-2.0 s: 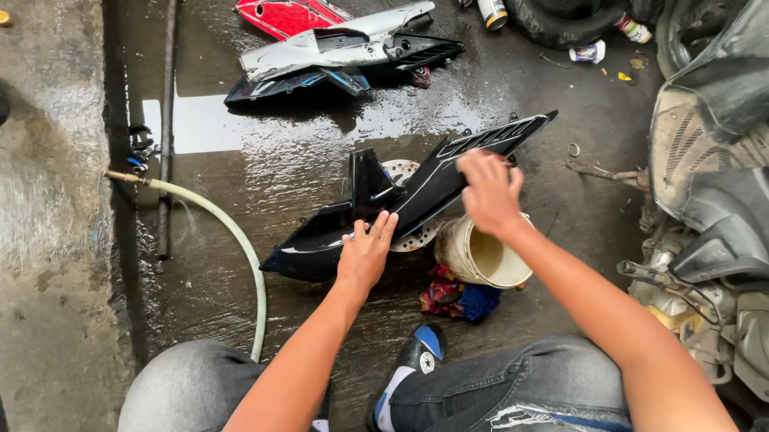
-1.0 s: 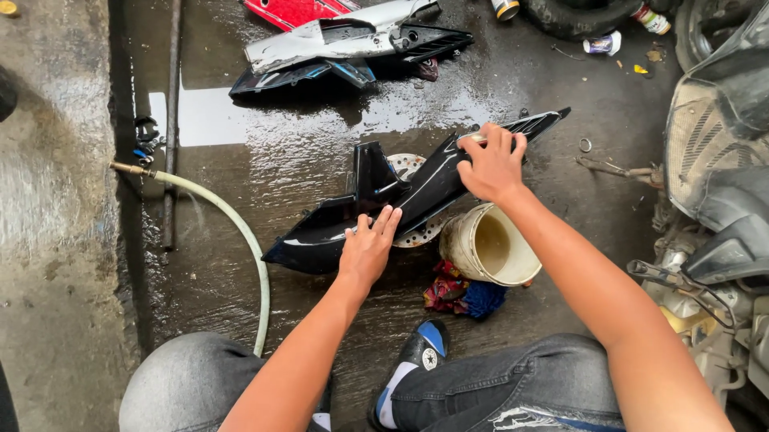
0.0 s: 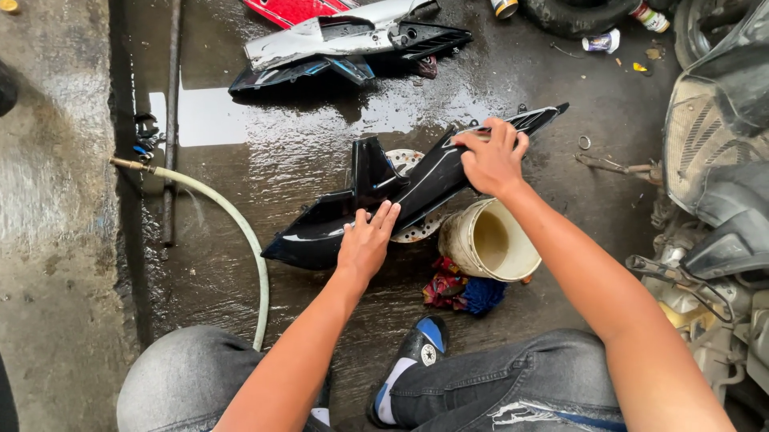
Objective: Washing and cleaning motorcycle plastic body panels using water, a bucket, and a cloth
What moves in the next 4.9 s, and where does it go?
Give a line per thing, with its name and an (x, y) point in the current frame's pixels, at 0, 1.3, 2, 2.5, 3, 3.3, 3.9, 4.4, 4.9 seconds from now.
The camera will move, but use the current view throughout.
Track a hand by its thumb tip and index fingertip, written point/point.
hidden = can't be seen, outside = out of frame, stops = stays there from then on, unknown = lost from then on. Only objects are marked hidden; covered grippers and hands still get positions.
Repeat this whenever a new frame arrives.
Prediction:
folded red sandpaper: (473, 132) (475, 161) (486, 151) (488, 151) (474, 157) (512, 140) (463, 140) (470, 166) (445, 186)
right hand: (468, 155)/(459, 142) (457, 200)/(447, 168) (475, 186)/(461, 158) (476, 189)/(461, 162) (458, 199)/(443, 167) (492, 175)/(484, 141) (457, 172)/(446, 144) (458, 203)/(438, 173) (443, 226)/(419, 203)

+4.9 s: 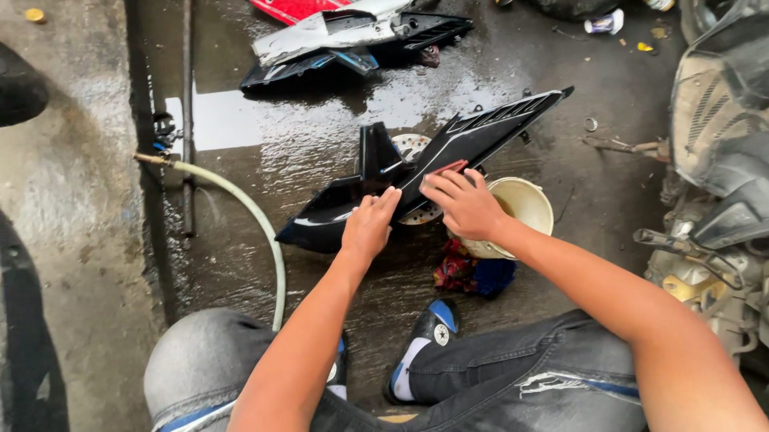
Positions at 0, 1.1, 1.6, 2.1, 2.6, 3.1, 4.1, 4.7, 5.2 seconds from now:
glossy black motorcycle body panel: (421, 174) (432, 171) (435, 171) (432, 168) (437, 161) (429, 163) (431, 168) (422, 186) (423, 181)
folded red sandpaper: (448, 169) (450, 190) (468, 180) (462, 179) (410, 221) (434, 173) (386, 185) (393, 195) (389, 204)
left hand: (384, 230)/(397, 192) (374, 221)/(395, 198) (356, 197)/(357, 198) (319, 214)/(318, 218) (334, 198)/(338, 205) (340, 203)/(348, 202) (349, 201)/(353, 203) (337, 201)/(321, 220) (325, 204)/(309, 207)
right hand: (448, 210)/(423, 187) (423, 213)/(416, 213) (444, 203)/(437, 202) (442, 198)/(433, 199) (390, 245)/(376, 248) (408, 202)/(405, 177) (384, 229)/(359, 193) (386, 235)/(367, 212) (385, 244)/(365, 225)

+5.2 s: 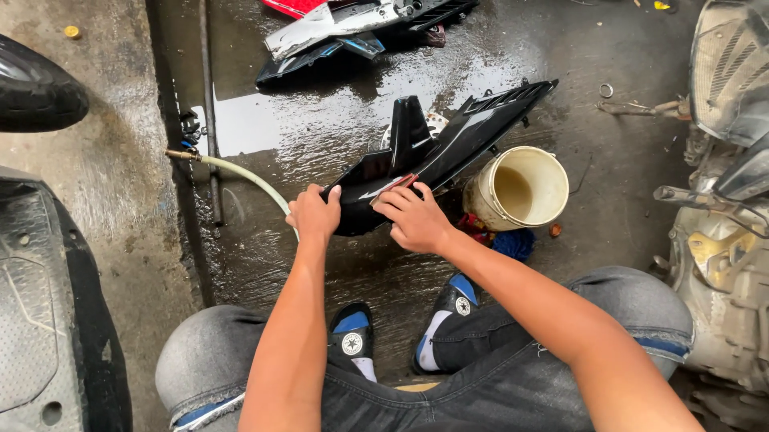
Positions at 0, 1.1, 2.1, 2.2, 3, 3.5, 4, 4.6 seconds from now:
folded red sandpaper: (399, 185) (499, 262) hidden hidden hidden hidden (460, 269) (460, 269)
pale green hose with brass nozzle: (270, 192) (270, 192) (270, 192) (208, 183) (200, 122) (473, 204) (535, 250) (490, 268)
left hand: (338, 190)/(324, 194) (433, 207)/(438, 206) (175, 151)/(181, 156) (175, 162)/(175, 169) (163, 60)/(179, 56) (393, 101)/(401, 107) (446, 147)/(451, 161) (331, 227)/(328, 228)
right hand: (397, 224)/(376, 206) (498, 257)/(496, 244) (268, 156)/(263, 145) (242, 183)/(243, 159) (236, 100)/(230, 109) (441, 140)/(432, 151) (495, 182)/(491, 171) (425, 215)/(412, 201)

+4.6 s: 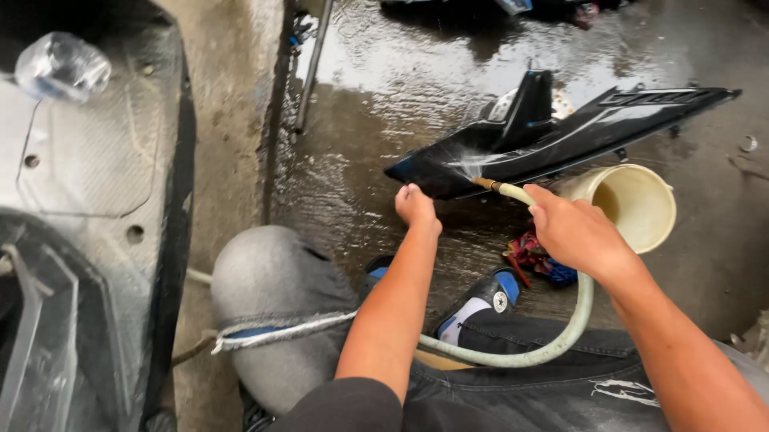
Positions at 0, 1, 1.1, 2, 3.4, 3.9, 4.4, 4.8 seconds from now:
pale green hose with brass nozzle: (585, 288) (591, 311) (602, 309) (706, 273) (718, 267) (732, 246) (721, 258) (673, 297)
left hand: (410, 183)/(404, 183) (473, 184)/(475, 166) (495, 197)/(500, 160) (501, 182)/(517, 159) (498, 184)/(518, 160) (498, 184)/(517, 159) (507, 178)/(524, 155) (503, 179)/(516, 157)
right hand: (541, 208)/(527, 188) (559, 225)/(550, 206) (577, 223)/(570, 205) (728, 167)/(706, 161) outside/(759, 155) outside (745, 147)/(724, 143) (638, 178)/(613, 165)

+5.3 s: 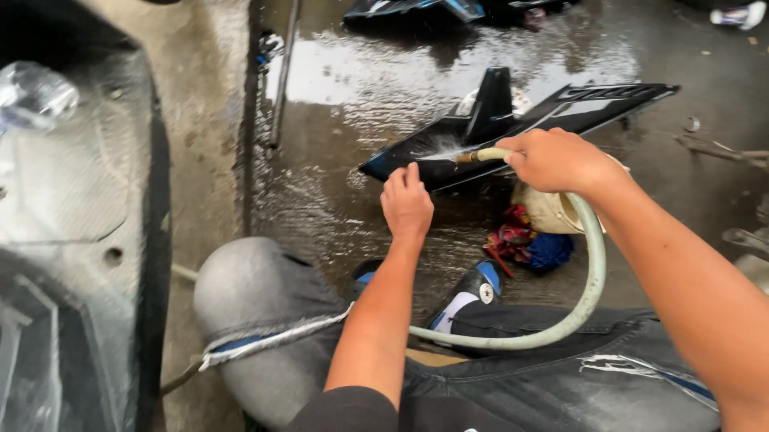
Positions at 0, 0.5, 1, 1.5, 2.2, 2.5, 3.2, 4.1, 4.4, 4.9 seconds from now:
folded red sandpaper: (499, 260) (499, 260) (506, 276) (519, 227) (521, 175) (514, 185) (530, 169) (302, 50) (211, 3) (298, 71)
pale green hose with brass nozzle: (597, 254) (616, 285) (666, 329) (677, 322) (688, 319) (681, 316) (668, 299) (422, 139) (331, 152) (364, 185)
left hand: (421, 187)/(413, 164) (450, 230)/(452, 230) (492, 267)/(489, 270) (502, 251)/(502, 244) (514, 179)/(503, 185) (507, 192)/(510, 164) (531, 141)/(535, 152) outside (228, 8)/(237, 18) (312, 71)/(292, 82)
right hand: (516, 158)/(498, 146) (539, 189)/(524, 182) (625, 230)/(608, 224) (632, 224)/(628, 228) (629, 216)/(593, 194) (625, 209)/(594, 186) (620, 193)/(598, 173) (419, 118)/(423, 78) (334, 159)/(332, 139) (350, 127)/(347, 121)

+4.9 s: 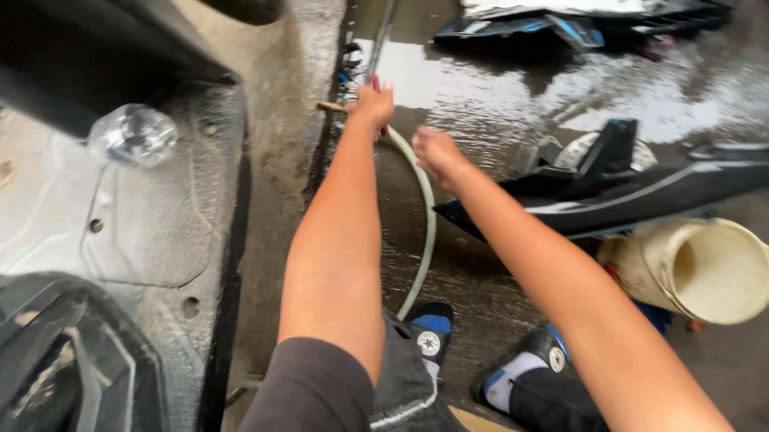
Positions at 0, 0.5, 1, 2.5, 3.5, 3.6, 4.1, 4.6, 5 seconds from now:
glossy black motorcycle body panel: (625, 192) (625, 192) (625, 192) (563, 181) (592, 151) (592, 148) (596, 144) stops
folded red sandpaper: (375, 84) (736, 144) outside (562, 187) (595, 166) (586, 162) (538, 167) (534, 165) (513, 190)
pale green hose with brass nozzle: (428, 198) (380, 181) stops
left hand: (388, 82)/(367, 93) outside/(723, 101) outside (504, 163)/(504, 144) (510, 179)/(492, 155) (494, 202)/(485, 185) (473, 202)/(480, 178) (468, 200)/(478, 175) (463, 194)/(477, 169)
right hand: (420, 139)/(417, 133) (737, 160)/(736, 135) outside (540, 221)/(537, 184) (572, 212)/(569, 168) (572, 209)/(568, 164) (530, 208)/(512, 168) (522, 209)/(504, 169) (505, 235)/(483, 197)

